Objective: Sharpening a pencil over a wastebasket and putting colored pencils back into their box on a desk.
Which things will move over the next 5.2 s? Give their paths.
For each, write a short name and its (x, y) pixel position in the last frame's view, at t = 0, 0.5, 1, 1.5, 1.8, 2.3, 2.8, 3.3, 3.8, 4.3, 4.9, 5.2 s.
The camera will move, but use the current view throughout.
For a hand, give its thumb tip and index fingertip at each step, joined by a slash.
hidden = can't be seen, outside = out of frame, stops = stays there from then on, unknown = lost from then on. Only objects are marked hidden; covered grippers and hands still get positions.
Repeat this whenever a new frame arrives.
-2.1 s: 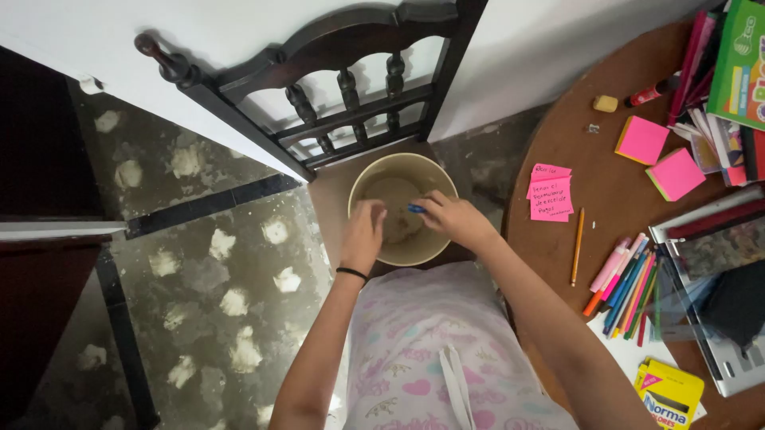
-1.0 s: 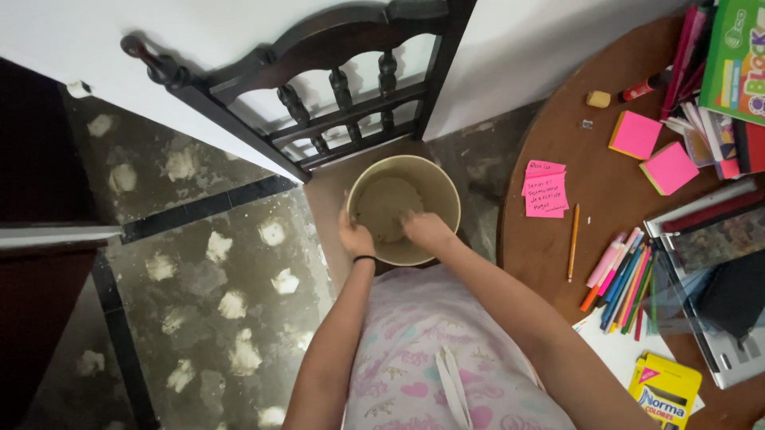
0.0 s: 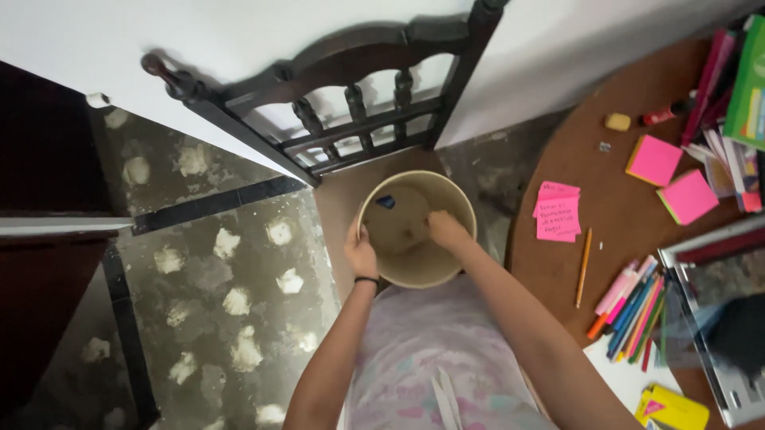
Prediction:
beige wastebasket: (416, 229) (439, 246) (428, 243) (402, 259) (411, 254) stops
blue pencil sharpener: (386, 202) (399, 208) (411, 213) (437, 234) (425, 253) (434, 254) (435, 253) (416, 236) (421, 238) (399, 244) (412, 247) (402, 238)
yellow-orange pencil: (583, 268) (583, 268) (583, 268) (583, 268) (583, 268) (583, 268) (584, 282) (479, 263) (452, 270) (439, 266) (442, 269) (443, 259)
left hand: (363, 226)/(360, 212) (383, 231)/(383, 201) (372, 228)/(371, 207) (349, 244)/(345, 231) (359, 249)/(340, 232) (431, 265)/(429, 234) (427, 265)/(432, 236) (402, 237)/(409, 214) (410, 242)/(414, 214) (377, 218)/(394, 220) (398, 208)/(402, 232) (385, 208)/(392, 224)
right hand: (428, 225)/(426, 223) (411, 211)/(412, 199) (408, 227)/(411, 209) (432, 247)/(419, 222) (424, 263)/(427, 235) (435, 252)/(428, 248) (579, 296)/(596, 299) (500, 292)/(499, 278) (467, 293)/(466, 274) (454, 283)/(448, 253) (445, 270)/(439, 260) (446, 275)/(450, 247)

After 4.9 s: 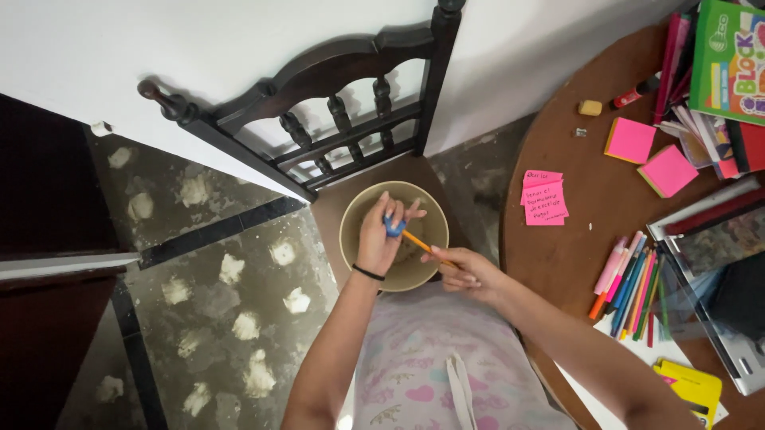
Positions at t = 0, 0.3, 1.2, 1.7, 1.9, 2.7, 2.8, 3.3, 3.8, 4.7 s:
yellow-orange pencil: (428, 248) (424, 235) (426, 242) (430, 238) (432, 245) (426, 236) (426, 242) (425, 230) stops
left hand: (382, 194)/(387, 216) (371, 197)/(379, 212) (374, 198)/(383, 217) (381, 197)/(389, 213) (386, 193)/(393, 215) (381, 203)/(384, 213) (379, 206)/(384, 215) (371, 193)/(381, 202) (377, 187)/(382, 209) (374, 198)/(392, 187)
right hand: (430, 248)/(425, 240) (428, 249)/(429, 222) (430, 247)/(432, 234) (434, 247)/(437, 241) (433, 242)/(432, 238) (430, 248)/(432, 241) (433, 246)/(435, 234) (430, 248)/(431, 225) (446, 237)/(441, 257) (446, 254)/(441, 236)

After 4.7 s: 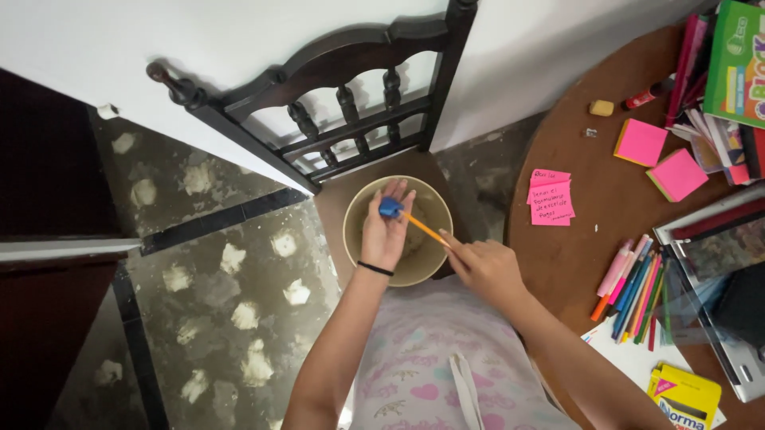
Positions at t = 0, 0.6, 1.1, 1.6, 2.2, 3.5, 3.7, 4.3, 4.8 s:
blue pencil sharpener: (390, 208) (403, 215) (395, 218) (396, 218) (403, 216) (402, 214) (398, 230) (400, 195) (399, 179)
yellow-orange pencil: (430, 232) (438, 226) (425, 236) (431, 232) (429, 243) (432, 237) (428, 244) (437, 198) (438, 182)
left hand: (377, 193)/(395, 182) (390, 199)/(400, 195) (385, 196)/(391, 201) (399, 205)/(399, 205) (400, 208)/(403, 205) (410, 225)/(397, 198) (402, 248)/(401, 216) (408, 208)/(400, 190) (408, 190)/(398, 170)
right hand: (448, 251)/(443, 232) (460, 242)/(449, 217) (429, 249)/(436, 233) (432, 240)/(443, 237) (431, 234)/(437, 245) (431, 238)/(429, 238) (426, 247)/(427, 244) (460, 262)/(448, 245) (453, 261)/(445, 248)

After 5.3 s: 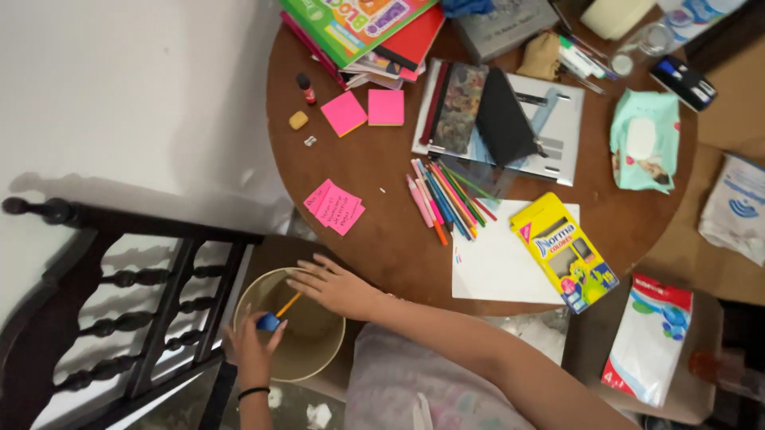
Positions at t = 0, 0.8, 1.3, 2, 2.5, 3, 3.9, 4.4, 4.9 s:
blue pencil sharpener: (268, 322) (291, 318) (299, 289) (318, 290) (318, 291) (322, 292) (319, 297) (320, 290) (322, 287)
yellow-orange pencil: (293, 301) (320, 303) (331, 284) (336, 305) (340, 300) (348, 297) (351, 302) (344, 296) (344, 291)
left hand: (283, 325)/(263, 315) (307, 325)/(292, 305) (308, 293)/(303, 281) (297, 277)/(308, 285) (293, 283)/(308, 286) (296, 276)/(309, 287) (300, 273)/(305, 294) (299, 278)/(308, 286) (306, 278)/(311, 282)
right hand: (318, 294)/(291, 279) (336, 309)/(321, 298) (355, 286)/(332, 275) (339, 312)/(338, 301) (347, 311)/(349, 296) (355, 306)/(355, 292) (352, 306)/(360, 314) (349, 303)/(364, 296) (349, 297)/(360, 292)

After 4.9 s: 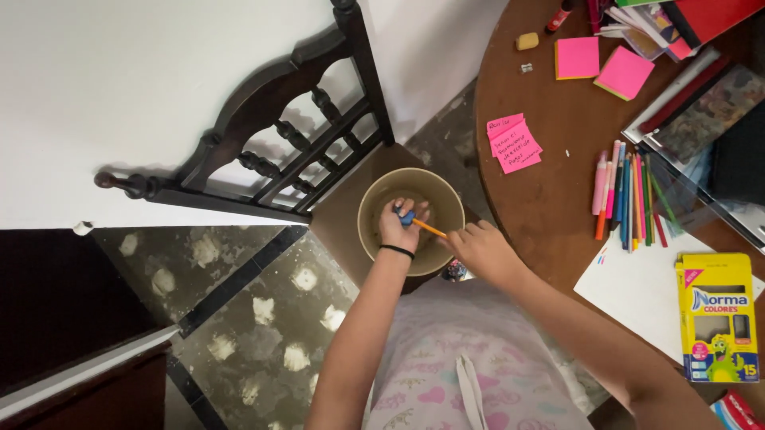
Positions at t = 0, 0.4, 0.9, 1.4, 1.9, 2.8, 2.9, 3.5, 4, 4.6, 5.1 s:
beige wastebasket: (411, 221) (411, 221) (411, 221) (411, 221) (411, 221) (411, 221) (411, 221) (411, 221) (411, 221) (400, 228) (400, 231)
blue pencil sharpener: (405, 216) (406, 215) (393, 208) (395, 214) (399, 228) (392, 236) (392, 232) (396, 233) (425, 231) hidden hidden
yellow-orange pencil: (438, 233) (436, 238) (456, 246) (451, 237) (453, 237) (528, 213) (574, 210) hidden hidden hidden hidden
left hand: (395, 199)/(399, 206) (402, 184)/(393, 207) (384, 189)/(390, 198) (372, 196)/(393, 193) (391, 213)/(401, 215) (386, 232)/(396, 223) (387, 229)/(397, 223) (397, 235)/(395, 229) (394, 245)/(373, 215) (357, 237)/(349, 221) (359, 236)/(352, 221)
right hand: (441, 241)/(449, 243) (446, 235)/(452, 254) (467, 244)/(457, 266) (460, 248)/(452, 256) (463, 249)/(455, 252) (531, 235)/(532, 224) (566, 232)/(572, 224) (511, 227)/(516, 209) (421, 228)/(422, 219) (414, 246)/(419, 242) (422, 247)/(419, 239)

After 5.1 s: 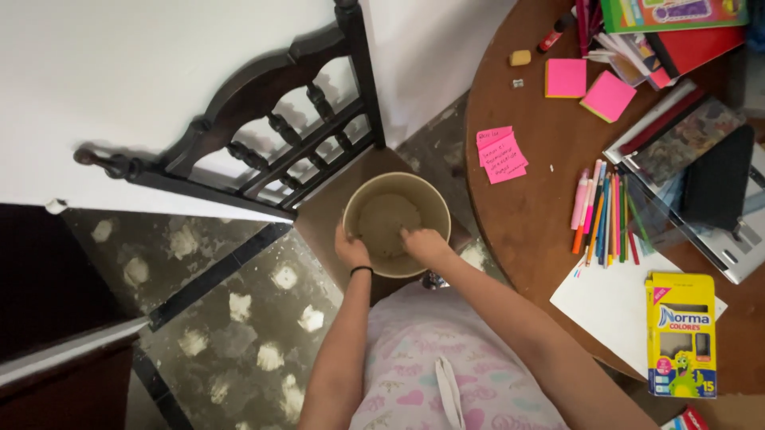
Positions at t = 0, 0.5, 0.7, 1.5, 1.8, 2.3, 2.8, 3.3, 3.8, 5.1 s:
blue pencil sharpener: hidden (421, 219) (417, 218) (400, 211) (406, 201) (407, 201) (402, 203) (392, 207) (400, 215) (394, 217)
left hand: (350, 228)/(344, 213) (347, 227)/(331, 210) (390, 231)/(387, 222) (398, 223)/(395, 219) (397, 239)/(391, 229) (405, 218)/(399, 204) (398, 216)/(395, 213) (382, 215)/(377, 205) (396, 226)/(398, 210) (393, 225)/(392, 214)
right hand: (412, 244)/(409, 236) (428, 207)/(414, 217) (426, 203)/(410, 215) (403, 194)/(393, 204) (409, 182)/(399, 196) (410, 181)/(398, 197) (404, 184)/(394, 202) (393, 209)/(394, 200) (406, 236)/(401, 224) (405, 224)/(413, 205)

